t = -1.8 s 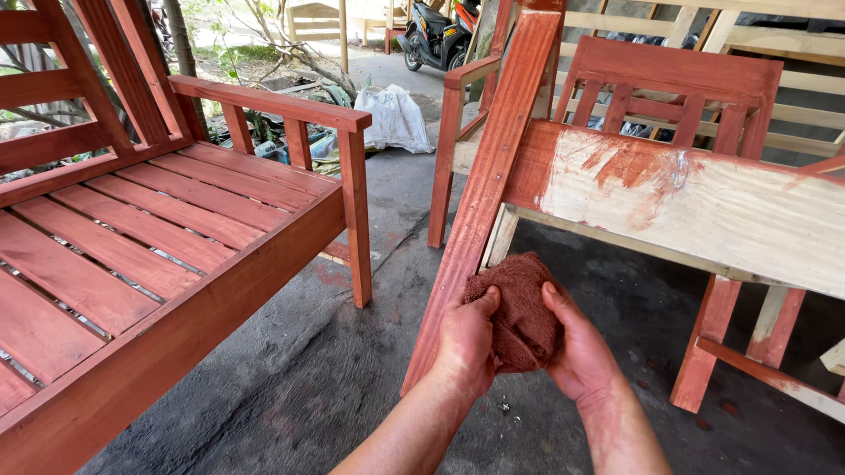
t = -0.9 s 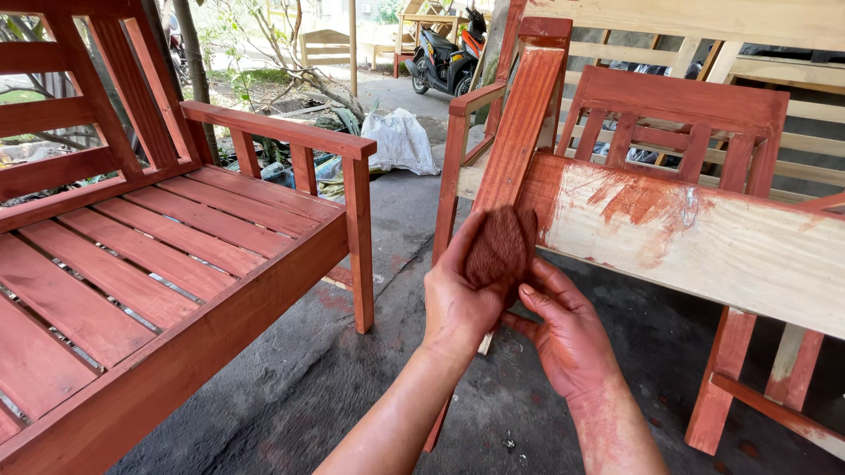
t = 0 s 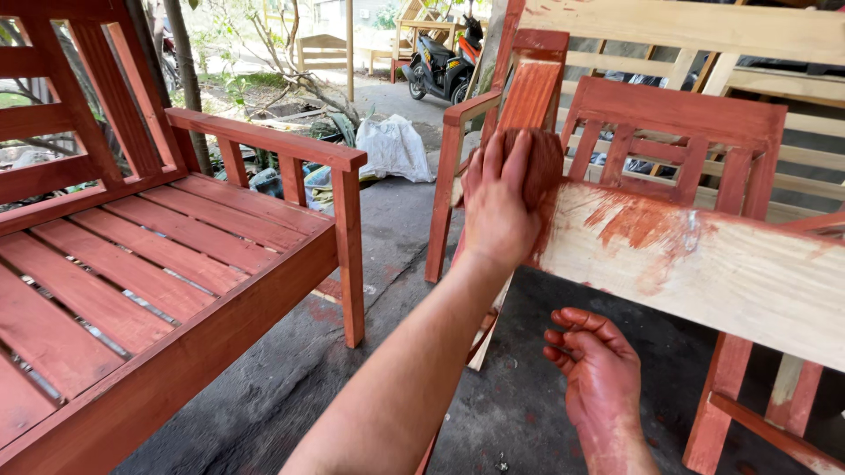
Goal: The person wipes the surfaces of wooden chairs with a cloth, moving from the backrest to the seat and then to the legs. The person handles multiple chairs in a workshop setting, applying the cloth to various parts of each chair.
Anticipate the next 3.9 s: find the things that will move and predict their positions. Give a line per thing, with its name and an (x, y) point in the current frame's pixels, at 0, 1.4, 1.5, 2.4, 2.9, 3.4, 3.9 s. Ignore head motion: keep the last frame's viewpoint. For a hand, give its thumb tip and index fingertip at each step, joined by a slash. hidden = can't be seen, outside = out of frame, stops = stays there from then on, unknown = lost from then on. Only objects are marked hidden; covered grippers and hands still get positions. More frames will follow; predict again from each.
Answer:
reddish-brown stained cloth: (531, 165) (486, 286) (479, 306) (435, 457) (504, 424) (556, 195) (628, 232)
left hand: (540, 197)/(521, 134) (480, 326)/(487, 265) (469, 347)/(479, 288) outside/(437, 449) (491, 459)/(496, 399) (570, 218)/(531, 167) (631, 277)/(621, 209)
right hand: (571, 334)/(568, 315) (537, 348)/(534, 333) (531, 350)/(527, 335) (478, 358)/(476, 348) (545, 329)/(542, 315) (711, 312)/(702, 290) (835, 302)/(833, 287)

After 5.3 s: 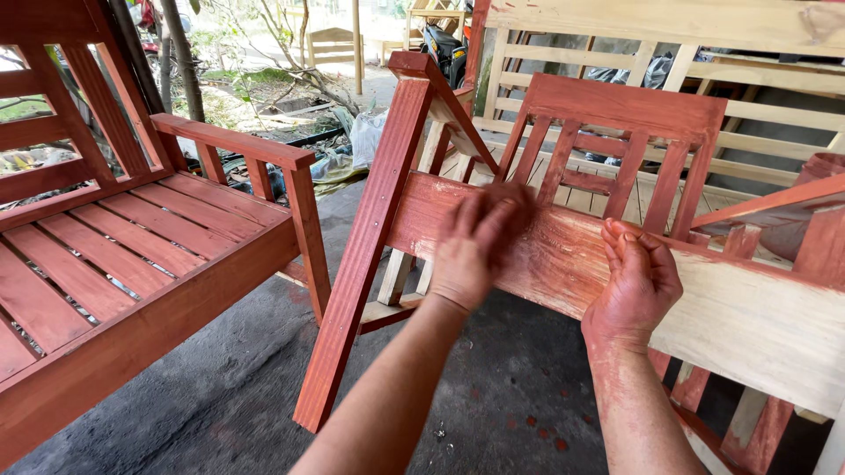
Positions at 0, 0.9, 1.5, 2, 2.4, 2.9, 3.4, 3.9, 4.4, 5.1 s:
reddish-brown stained cloth: (499, 218) (545, 236) (509, 203) (526, 190) (501, 199) (484, 224) (560, 244) (473, 209) (546, 204) (616, 251)
left hand: (489, 249)/(511, 199) (552, 268)/(554, 210) (529, 250)/(529, 187) (518, 229)/(547, 173) (514, 239)/(511, 180) (480, 264)/(491, 213) (575, 310)/(584, 244) (480, 246)/(481, 189) (550, 237)/(560, 181) (604, 294)/(636, 251)
right hand: (629, 237)/(623, 229) (637, 248)/(628, 241) (730, 254)/(716, 237) (702, 262)/(703, 241) (702, 260)/(700, 238) (697, 260)/(695, 241) (704, 260)/(701, 237) (685, 260)/(684, 241) (671, 264)/(668, 247) (672, 260)/(668, 249)

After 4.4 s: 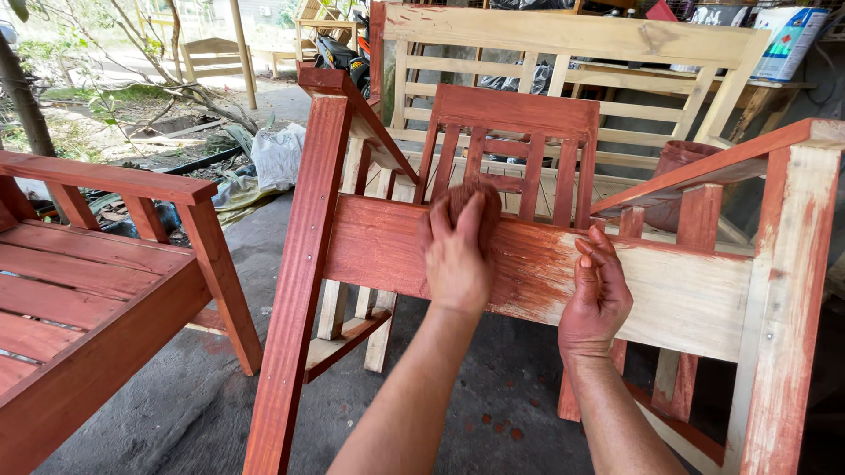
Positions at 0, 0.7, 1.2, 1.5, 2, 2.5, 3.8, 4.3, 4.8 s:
reddish-brown stained cloth: (470, 214) (538, 250) (437, 220) (514, 232) (503, 216) (496, 196) (375, 200) (468, 209) (474, 221)
left hand: (478, 245)/(480, 190) (533, 290)/(554, 247) (457, 265)/(452, 213) (514, 276)/(530, 229) (504, 253)/(503, 189) (509, 195)/(482, 175) (388, 236)/(377, 185) (484, 246)/(486, 196) (485, 266)/(488, 213)

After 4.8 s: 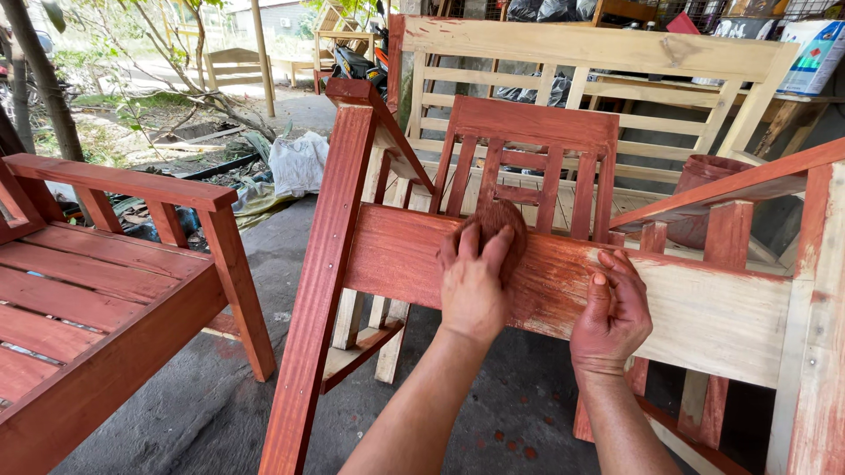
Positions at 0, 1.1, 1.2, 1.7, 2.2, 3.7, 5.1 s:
reddish-brown stained cloth: (494, 235) (502, 252) (549, 261) (386, 204) (465, 247) (686, 297) (457, 255)
left hand: (504, 281)/(508, 227) (520, 302)/(518, 240) (541, 308)/(558, 254) (391, 248)/(379, 194) (483, 288)/(474, 232) (677, 335)/(715, 291) (494, 291)/(460, 244)
right hand: (599, 270)/(590, 265) (603, 269)/(586, 264) (602, 270)/(587, 266) (594, 270)/(587, 265) (614, 273)/(595, 256) (807, 317)/(792, 288) (744, 307)/(760, 287)

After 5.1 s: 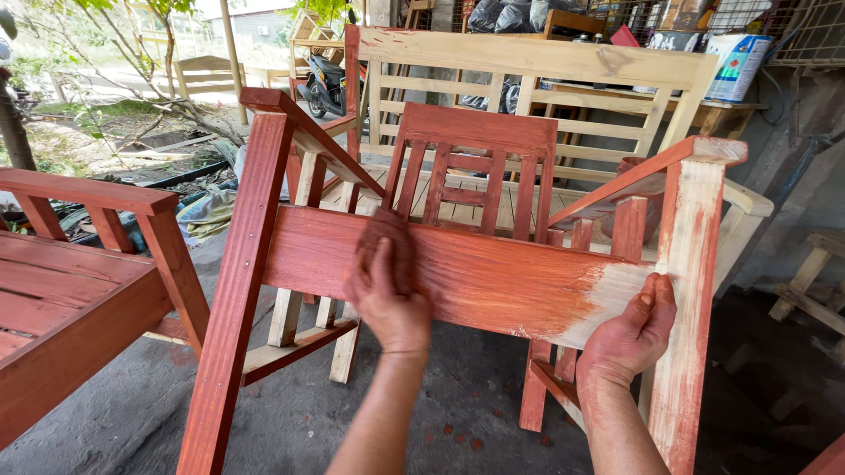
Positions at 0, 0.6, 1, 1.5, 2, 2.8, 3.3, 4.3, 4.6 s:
reddish-brown stained cloth: (388, 253) (510, 292) (333, 239) (489, 248) (330, 209) (631, 258) (538, 255) (601, 293) (598, 298)
left hand: (427, 287)/(389, 242) (503, 342)/(519, 296) (342, 275)/(328, 229) (482, 293)/(499, 239) (340, 242)/(327, 197) (648, 282)/(653, 254) (557, 293)/(549, 243) (614, 328)/(619, 294) (604, 342)/(614, 297)
right hand: (647, 296)/(662, 276) (657, 303)/(669, 283) (664, 304)/(673, 285) (673, 304)/(689, 286) (672, 307)/(684, 291) (733, 301)/(703, 281) (679, 289)/(659, 273) (633, 290)/(647, 270) (642, 293)/(649, 277)

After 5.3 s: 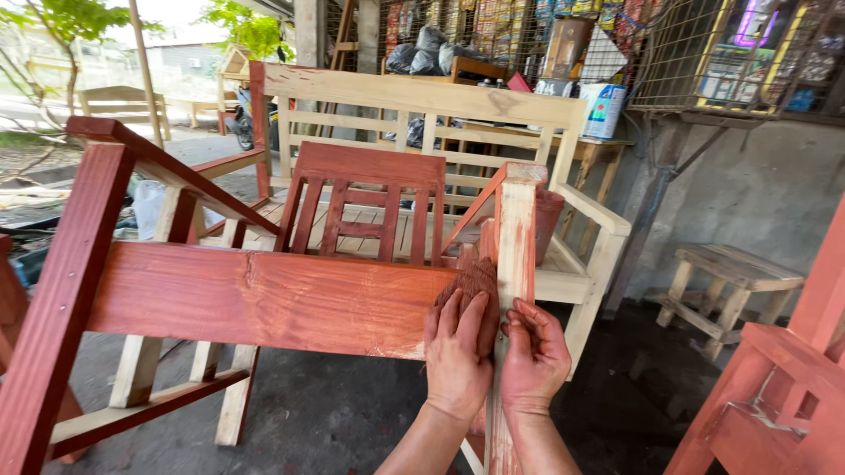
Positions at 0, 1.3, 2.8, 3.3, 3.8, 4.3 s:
reddish-brown stained cloth: (473, 293) (503, 223) (507, 266) (498, 346) (485, 302) (316, 286)
left hand: (481, 330)/(480, 286) (515, 241)/(492, 198) (511, 285)/(485, 248) (503, 370)/(474, 332) (497, 354)/(498, 290) (336, 324)/(309, 271)
right hand: (518, 319)/(521, 305) (552, 318)/(537, 307) (564, 316)/(541, 313) stops

